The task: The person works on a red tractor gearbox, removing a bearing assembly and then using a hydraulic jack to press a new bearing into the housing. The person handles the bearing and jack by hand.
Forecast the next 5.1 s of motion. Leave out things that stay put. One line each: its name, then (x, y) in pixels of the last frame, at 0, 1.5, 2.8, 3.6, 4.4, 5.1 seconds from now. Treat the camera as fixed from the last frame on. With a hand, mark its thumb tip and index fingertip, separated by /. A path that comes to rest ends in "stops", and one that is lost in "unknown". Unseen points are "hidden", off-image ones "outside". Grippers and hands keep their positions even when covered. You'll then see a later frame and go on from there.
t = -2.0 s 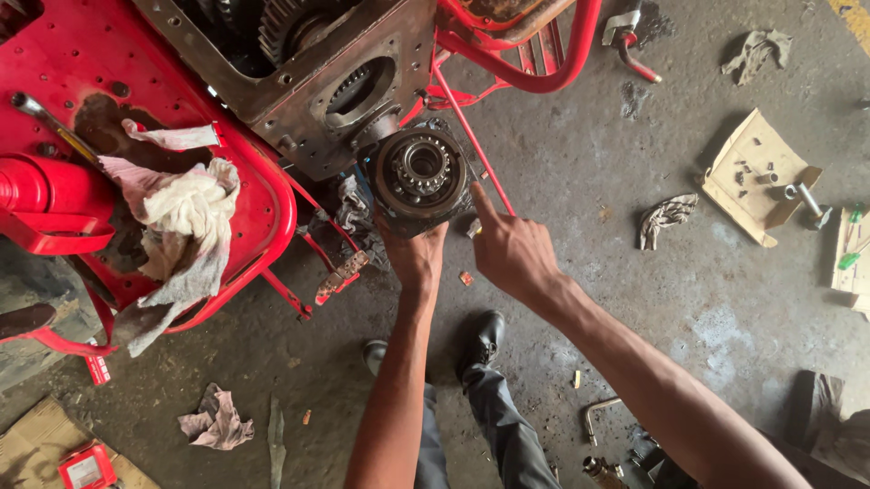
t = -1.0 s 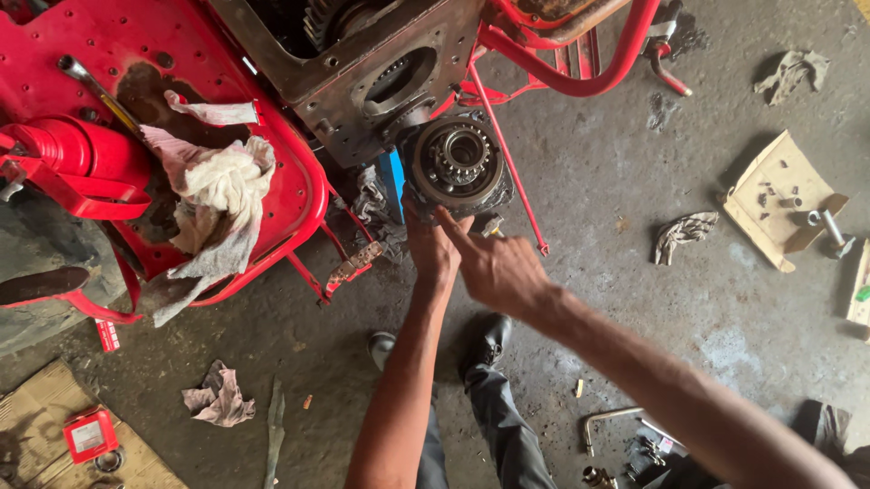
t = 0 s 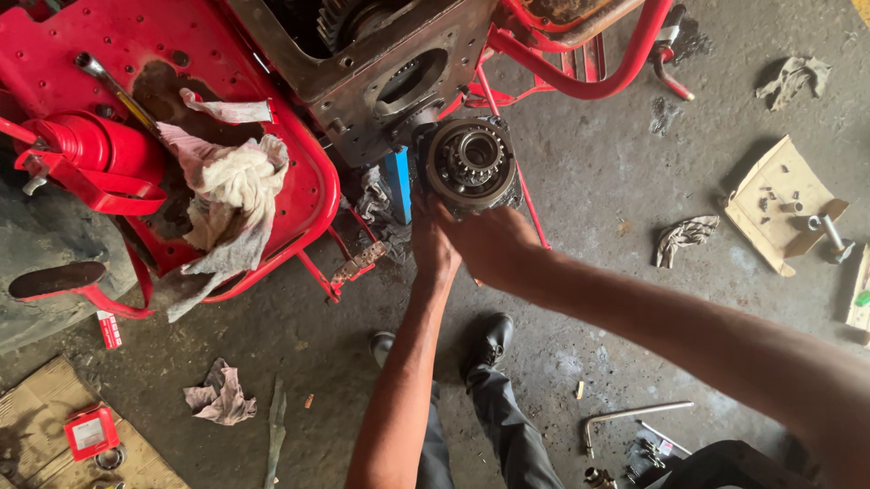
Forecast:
red-brown bearing housing with gear and long shaft: (469, 164) (468, 165) (475, 152) (462, 207) (469, 233) (449, 206)
left hand: (435, 183)/(422, 166) (444, 193)/(429, 175) (453, 181)/(425, 149) (455, 234)/(447, 195) (485, 258)/(455, 208) (441, 233)/(441, 202)
right hand: (471, 259)/(437, 196) (478, 270)/(439, 213) (439, 225)/(429, 167) (493, 126)/(486, 86) (549, 166)/(513, 162) (529, 216)/(497, 177)

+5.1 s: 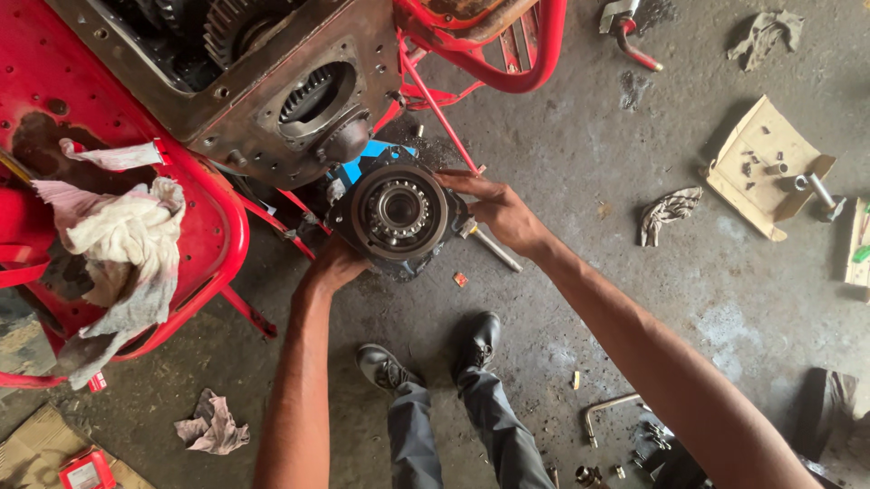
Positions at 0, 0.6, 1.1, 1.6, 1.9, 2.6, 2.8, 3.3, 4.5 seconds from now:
red-brown bearing housing with gear and long shaft: (397, 215) (390, 189) (389, 189) (390, 181) (392, 178) (395, 178) (391, 177) (388, 175) (389, 169)
left hand: (391, 244)/(389, 212) (392, 230)/(387, 195) (393, 228)/(388, 194) (395, 222)/(384, 184) (397, 218)/(387, 182) (402, 217)/(391, 179) (400, 218)/(388, 179) (401, 216)/(387, 175) (398, 214)/(385, 186)
right hand: (476, 218)/(436, 181) (492, 227)/(445, 182) (503, 192)/(454, 174) (473, 231)/(448, 165) (488, 228)/(454, 184) (503, 191)/(455, 161) (504, 195)/(464, 168) (498, 204)/(453, 173) (474, 242)/(437, 196)

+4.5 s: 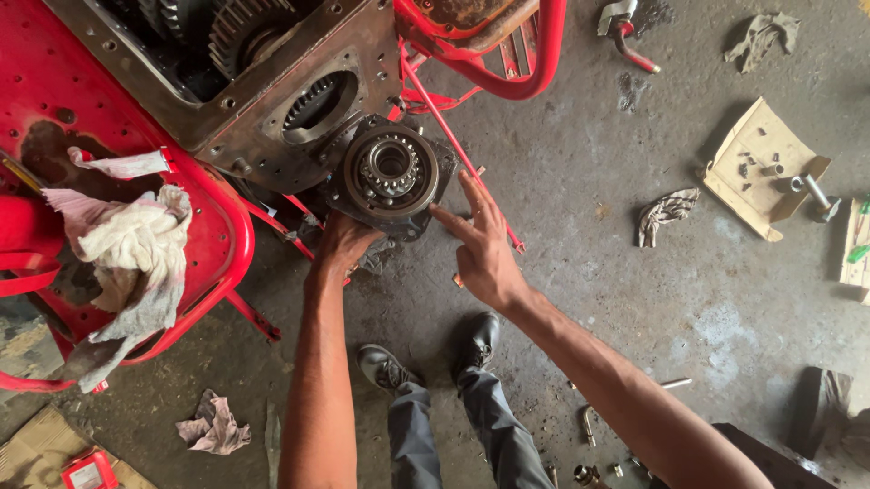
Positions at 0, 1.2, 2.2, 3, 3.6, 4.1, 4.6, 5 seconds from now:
red-brown bearing housing with gear and long shaft: (390, 174) (390, 170) (398, 175) (408, 167) (405, 189) (415, 249) (438, 257) (448, 264)
left hand: (399, 218)/(386, 190) (413, 209)/(395, 186) (414, 215)/(400, 190) (417, 213)/(415, 190) (408, 232)/(396, 199) (408, 269)/(395, 228) (416, 258)/(406, 214) (398, 230)/(424, 222)
right hand: (474, 246)/(437, 201) (460, 269)/(433, 207) (455, 263)/(445, 208) (390, 282)/(372, 220) (491, 205)/(463, 171) (447, 141)/(406, 182) (416, 168)/(437, 161) (391, 201)/(402, 199)

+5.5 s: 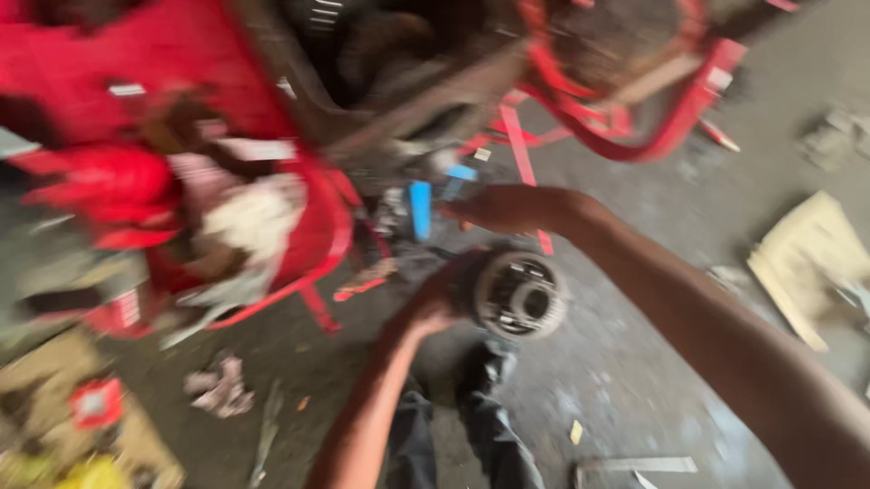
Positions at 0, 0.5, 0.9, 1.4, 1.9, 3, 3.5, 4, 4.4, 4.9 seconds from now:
red-brown bearing housing with gear and long shaft: (513, 293) (511, 255) (500, 270) (472, 286) (455, 311) (437, 330) (427, 341) (352, 336) (311, 268) (345, 235)
large white and pink rag: (249, 238) (249, 238) (226, 199) (315, 226) (359, 232) stops
left hand: (498, 292)/(502, 247) (479, 273)/(477, 231) (481, 285)/(479, 238) (479, 286)/(473, 237) (480, 297)/(474, 245) (443, 347)/(436, 315) (398, 410)/(416, 334) outside/(336, 367) (199, 396)/(340, 243) (307, 294)/(395, 215)
right hand: (436, 211)/(459, 233) (269, 231)/(231, 198) (206, 284)/(178, 188) (504, 220)/(486, 167) (454, 249)/(440, 218) (456, 326)/(456, 302) (593, 444)/(582, 394) (597, 481)/(578, 446) (541, 441)/(554, 433) (575, 410)/(588, 403)

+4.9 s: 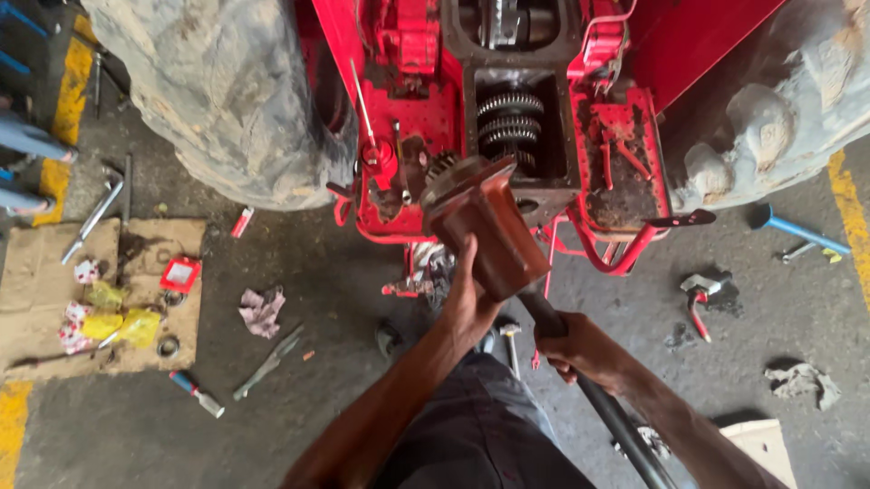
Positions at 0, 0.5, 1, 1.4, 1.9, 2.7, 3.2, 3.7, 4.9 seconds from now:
red-brown bearing housing with gear and long shaft: (484, 227) (499, 227) (492, 216) (493, 225) (518, 228) (522, 197) (462, 226) (437, 228) (462, 224)
left hand: (466, 237)/(501, 232) (473, 248)/(501, 241) (480, 243)/(478, 227) (459, 236)/(495, 223) (505, 252)/(486, 213) (457, 214)/(494, 187) (425, 229)/(455, 209) (393, 242)/(429, 214) (463, 212)/(499, 197)
right hand: (537, 345)/(544, 347) (551, 353)/(557, 353) (541, 344)/(549, 346) (540, 347)/(545, 348) (550, 336)/(547, 330) (529, 325)/(526, 323) (539, 322)/(553, 312) (512, 329)/(520, 309) (507, 341)/(516, 345)

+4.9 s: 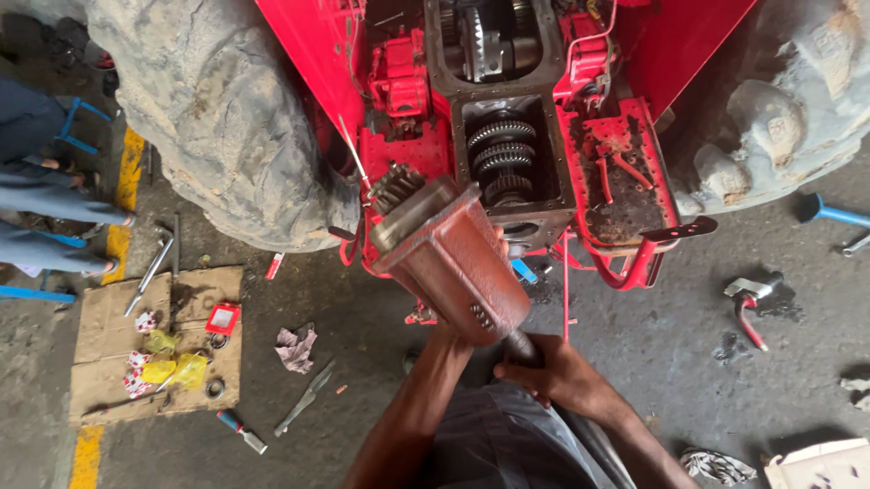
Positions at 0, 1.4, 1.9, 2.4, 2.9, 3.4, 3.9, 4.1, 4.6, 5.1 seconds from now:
red-brown bearing housing with gear and long shaft: (446, 258) (464, 303) (464, 308) (437, 337) (458, 329) (474, 295) (487, 312) (485, 316) (486, 322) (521, 328)
left hand: (447, 246)/(480, 228) (479, 254)/(503, 251) (498, 233)/(527, 286) (502, 257)/(522, 327) (486, 269)/(525, 272) (492, 265)/(515, 268) (518, 252)/(554, 292) (546, 251)/(564, 318) (537, 263)/(566, 305) (541, 262)/(579, 296)
right hand: (499, 371)/(511, 374) (524, 390)/(525, 362) (516, 393)/(524, 384) (502, 416)/(506, 398) (506, 420)/(508, 407) (523, 389)/(526, 368) (514, 405)/(518, 405) (516, 408)/(521, 409) (519, 414)/(521, 414) (544, 429)/(547, 416)

